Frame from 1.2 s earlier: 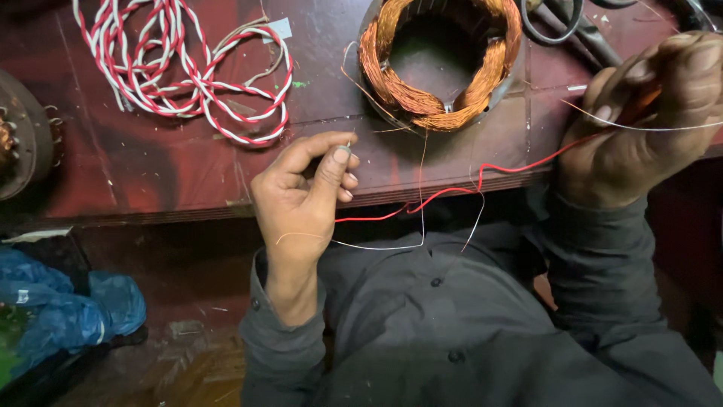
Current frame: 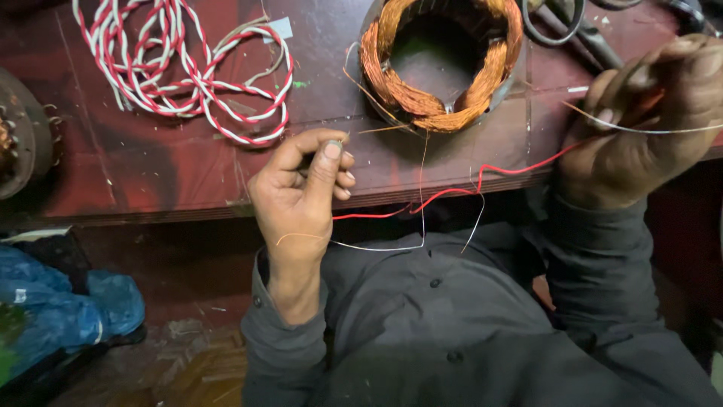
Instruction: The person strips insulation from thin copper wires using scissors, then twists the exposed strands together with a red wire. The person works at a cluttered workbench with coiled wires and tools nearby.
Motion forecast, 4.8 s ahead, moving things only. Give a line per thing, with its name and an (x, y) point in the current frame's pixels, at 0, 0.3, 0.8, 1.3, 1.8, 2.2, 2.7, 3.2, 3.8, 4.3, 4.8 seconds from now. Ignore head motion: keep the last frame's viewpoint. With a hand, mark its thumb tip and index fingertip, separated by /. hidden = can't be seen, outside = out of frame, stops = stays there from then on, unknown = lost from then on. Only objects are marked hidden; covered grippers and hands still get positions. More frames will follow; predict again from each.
red wire with probe ends: (469, 191) (468, 192) (469, 198) (470, 200) (470, 200) (469, 198) (470, 201) (466, 206) (445, 260) (381, 264) (372, 239)
left hand: (333, 149)/(339, 140) (330, 147)/(337, 141) (332, 149)/(338, 140) (332, 148)/(338, 141) (331, 148)/(337, 142) (333, 150)/(339, 141) (333, 151)/(339, 142) (324, 150)/(328, 137) (261, 138)/(267, 121) (265, 22)/(290, 21) (302, 59)/(315, 37)
right hand: (711, 71)/(661, 82) (703, 77)/(650, 98) (712, 85)/(657, 103) (714, 92)/(662, 107) (715, 90)/(665, 99) (715, 90)/(660, 106) (708, 92)/(665, 102) (721, 110)/(674, 107) (569, 353)/(589, 361) (402, 316)/(427, 332) (416, 273)/(415, 276)

